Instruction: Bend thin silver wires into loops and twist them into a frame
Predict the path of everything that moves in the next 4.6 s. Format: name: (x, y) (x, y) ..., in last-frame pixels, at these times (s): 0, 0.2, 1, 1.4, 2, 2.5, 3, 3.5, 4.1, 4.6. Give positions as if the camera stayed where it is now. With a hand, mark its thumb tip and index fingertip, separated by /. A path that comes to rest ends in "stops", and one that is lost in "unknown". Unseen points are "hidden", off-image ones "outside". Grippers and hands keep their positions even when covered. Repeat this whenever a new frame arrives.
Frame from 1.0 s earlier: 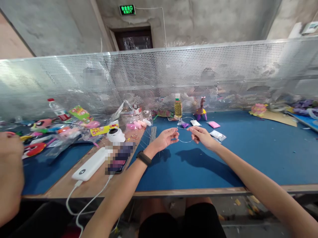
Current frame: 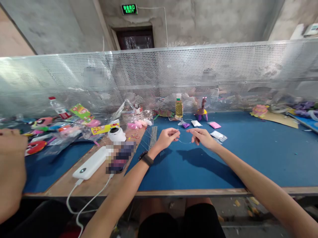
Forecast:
right hand: (190, 131)/(185, 132) (191, 129)/(186, 131) (191, 131)/(185, 132) (185, 135)/(180, 134) (188, 132)/(183, 133) (189, 132)/(184, 133) (189, 132)/(184, 134) (188, 133)/(183, 135) (191, 130)/(185, 132) (190, 132)/(186, 134)

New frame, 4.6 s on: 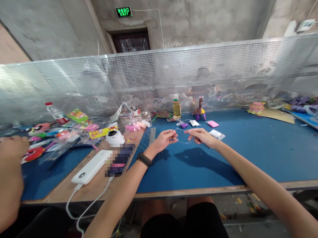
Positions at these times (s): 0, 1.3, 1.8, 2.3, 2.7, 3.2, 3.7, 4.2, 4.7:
thin silver wire loop frame: (184, 136) (187, 145) (185, 137) (184, 140) (184, 140) (189, 149) (190, 153) stops
left hand: (175, 132)/(175, 135) (182, 143)/(181, 141) (178, 132)/(176, 134) (177, 132)/(176, 137) (177, 133)/(174, 138) (183, 143)/(184, 143) (184, 145)/(188, 146) stops
right hand: (188, 132)/(184, 134) (189, 135)/(191, 137) (190, 126)/(194, 134) (187, 132)/(189, 135) (187, 131)/(192, 136) (186, 139)/(191, 143) (188, 144)/(191, 146) stops

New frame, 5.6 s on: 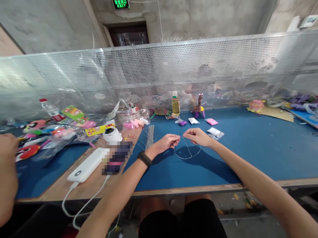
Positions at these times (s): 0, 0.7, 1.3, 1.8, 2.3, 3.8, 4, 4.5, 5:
thin silver wire loop frame: (187, 147) (186, 137) (186, 137) (185, 136) (184, 136) (185, 129) (186, 129) (185, 131) (186, 140)
left hand: (181, 138)/(178, 142) (177, 131)/(176, 136) (179, 133)/(178, 133) (173, 127)/(177, 129) (175, 124)/(173, 131) (178, 129)/(178, 130) (179, 130)/(180, 130) (185, 137)/(184, 136) (184, 141)/(183, 138)
right hand: (183, 135)/(185, 139) (192, 121)/(194, 130) (188, 124)/(189, 131) (189, 123)/(192, 131) (189, 123)/(196, 130) (192, 118)/(194, 125) (193, 118)/(193, 124) (193, 119)/(192, 125) (188, 128)/(189, 132)

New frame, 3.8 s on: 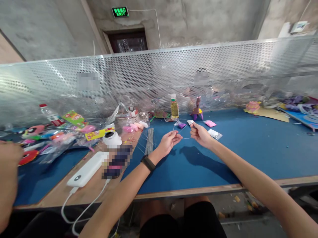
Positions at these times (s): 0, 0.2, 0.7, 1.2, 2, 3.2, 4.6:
thin silver wire loop frame: (184, 132) (185, 132) (184, 134) (185, 142) (180, 137) (177, 137) (176, 143)
left hand: (177, 131)/(177, 133) (178, 132)/(179, 133) (184, 139)/(184, 138) (184, 143)/(183, 140) (172, 129)/(170, 136) (169, 126)/(170, 129) (181, 136)/(178, 137)
right hand: (191, 121)/(193, 127) (192, 121)/(192, 126) (191, 121)/(191, 127) (186, 130)/(188, 134) (186, 128)/(187, 133) (184, 129)/(182, 134) (183, 146)/(178, 140)

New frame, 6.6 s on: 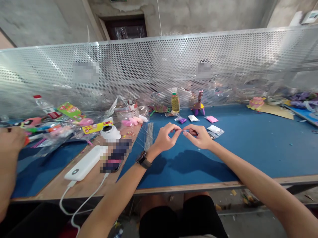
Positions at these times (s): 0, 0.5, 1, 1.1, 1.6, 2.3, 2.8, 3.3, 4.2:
thin silver wire loop frame: (182, 134) (181, 135) (181, 138) stops
left hand: (182, 131)/(181, 132) (181, 129)/(181, 132) (180, 130)/(180, 134) (181, 131)/(181, 137) (182, 133)/(181, 137) (184, 139)/(184, 141) (183, 140)/(183, 140) (184, 143)/(185, 138) (182, 133)/(183, 139)
right hand: (184, 133)/(183, 132) (183, 131)/(185, 133) (181, 133)/(182, 137) (182, 132)/(182, 140) (182, 136)/(187, 139) (185, 142)/(185, 141) (184, 139)/(184, 140) (185, 143)/(185, 143) (184, 136)/(181, 138)

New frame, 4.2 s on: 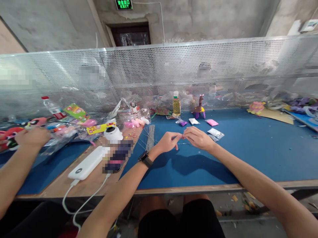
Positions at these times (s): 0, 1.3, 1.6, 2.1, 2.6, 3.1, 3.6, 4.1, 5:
thin silver wire loop frame: (182, 140) (182, 141) (183, 141) (182, 141) (182, 142) (182, 138) (182, 142) (180, 145) (178, 148)
left hand: (183, 136)/(184, 141) (182, 136)/(186, 134) (182, 135)/(186, 135) (181, 134)/(185, 133) (181, 134)/(184, 134) (180, 132)/(183, 131) (181, 132)/(184, 133) (182, 134)/(184, 136) (182, 141)/(177, 143)
right hand: (185, 139)/(182, 141) (186, 134)/(181, 137) (185, 134)/(180, 138) (183, 135)/(182, 136) (183, 136)/(182, 138) (182, 136)/(183, 137) (184, 132)/(183, 137) (183, 136)/(181, 139) (182, 144)/(179, 145)

